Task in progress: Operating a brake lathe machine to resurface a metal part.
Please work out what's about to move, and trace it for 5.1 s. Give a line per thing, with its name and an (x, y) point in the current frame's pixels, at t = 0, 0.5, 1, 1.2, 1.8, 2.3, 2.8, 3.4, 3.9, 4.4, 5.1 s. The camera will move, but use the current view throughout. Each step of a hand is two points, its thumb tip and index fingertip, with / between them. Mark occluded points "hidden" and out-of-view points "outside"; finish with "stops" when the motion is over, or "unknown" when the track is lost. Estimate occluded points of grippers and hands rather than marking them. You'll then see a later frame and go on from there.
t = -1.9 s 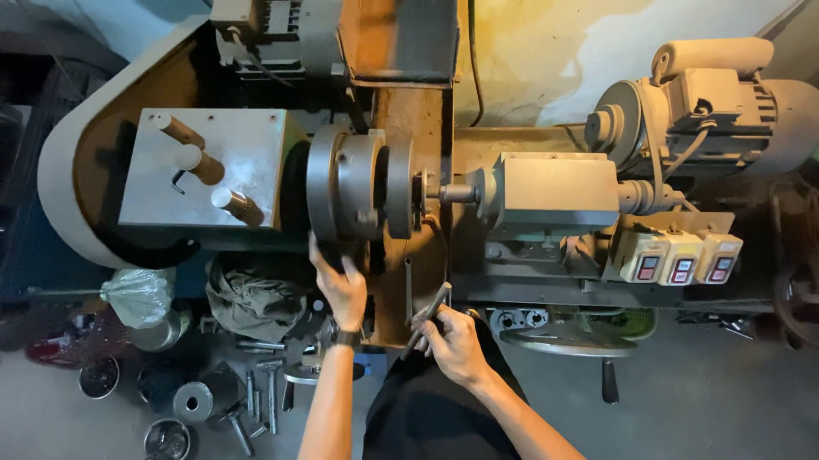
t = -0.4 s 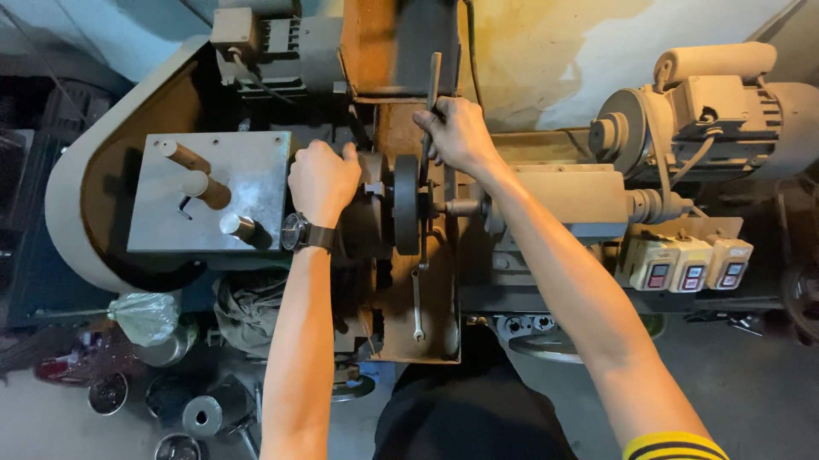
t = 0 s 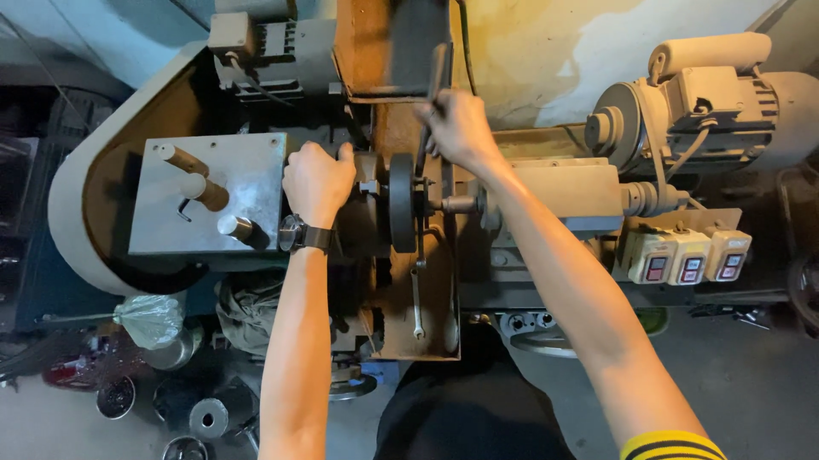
metal rod: (431, 107) (455, 269) (435, 323) (439, 326) (425, 342) (438, 340) (434, 329) (441, 102) (419, 119) (517, 176) (428, 330)
round lathe chuck with mounted metal drum: (361, 203) (358, 199) (362, 199) (363, 193) (394, 190) (372, 200) (358, 202) (357, 202) (358, 201) (361, 196) (362, 196)
left hand: (349, 146)/(323, 161) (345, 250)/(313, 234) (347, 145)/(312, 138) (338, 195)/(309, 174) (314, 380)/(291, 393) (354, 155)/(318, 139) (349, 260)/(318, 246) (338, 147)/(323, 153) (340, 147)/(319, 153) (331, 181)/(311, 164) (346, 146)/(324, 151)
right hand: (412, 115)/(423, 128) (448, 270)/(444, 273) (426, 324)/(423, 326) (431, 328)/(428, 329) (418, 350)/(416, 350) (433, 343)/(427, 339) (426, 331)/(423, 332) (434, 91)/(433, 99) (409, 114)/(418, 131) (514, 172)/(503, 180) (422, 333)/(419, 334)

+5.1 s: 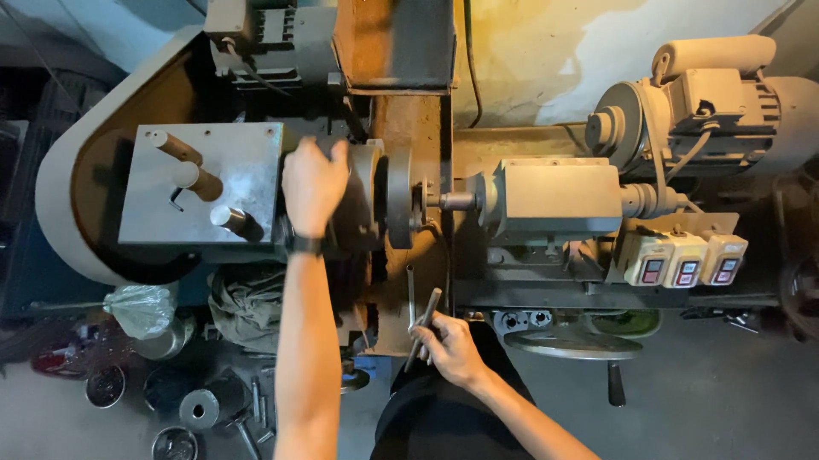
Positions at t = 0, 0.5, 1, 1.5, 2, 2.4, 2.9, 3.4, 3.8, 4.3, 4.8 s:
metal rod: (422, 330) (416, 332) (394, 346) (402, 341) (426, 326) (426, 326) (422, 330) (422, 337) (409, 345) (421, 337) (432, 334)
round lathe chuck with mounted metal drum: (358, 195) (364, 200) (364, 200) (364, 200) (354, 197) (356, 197) (350, 195) (375, 198) (375, 198) (375, 198) (356, 198)
left hand: (343, 146)/(321, 150) (340, 334)/(324, 321) (331, 365)/(314, 375) (323, 363)/(289, 383) (340, 138)/(321, 148) (343, 249)/(313, 235) (339, 146)/(304, 131) (333, 335)/(311, 318) (330, 366)/(318, 380) (327, 358)/(290, 375) (340, 146)/(319, 152)
right hand: (416, 333)/(413, 334) (410, 337)/(408, 341) (388, 357)/(387, 355) (396, 347)/(397, 348) (420, 333)/(414, 332) (418, 331)/(415, 334) (413, 337)/(410, 337) (418, 340)/(414, 342) (399, 355)/(401, 354) (414, 344)/(412, 346) (427, 336)/(421, 336)

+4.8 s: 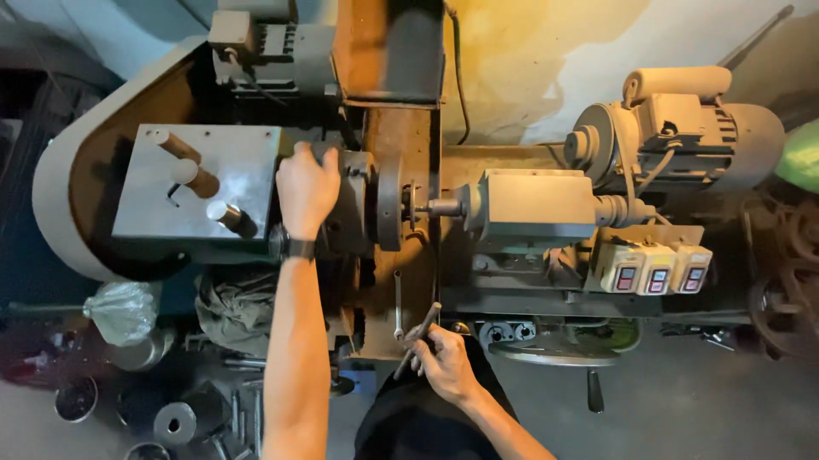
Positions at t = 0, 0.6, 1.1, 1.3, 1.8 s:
metal rod: (417, 339) (410, 334) (436, 332) (417, 309) hidden
round lathe chuck with mounted metal drum: (348, 202) (356, 202) (353, 200) (356, 197) (363, 193)
left hand: (335, 151)/(314, 155) (335, 257)/(299, 243) (335, 210)/(311, 187) (339, 247)/(309, 230) (351, 144)/(330, 152)
right hand: (413, 340)/(406, 340) (402, 339)/(401, 342) (431, 331)/(417, 321) (426, 316)/(410, 308) (403, 276)/(416, 269)

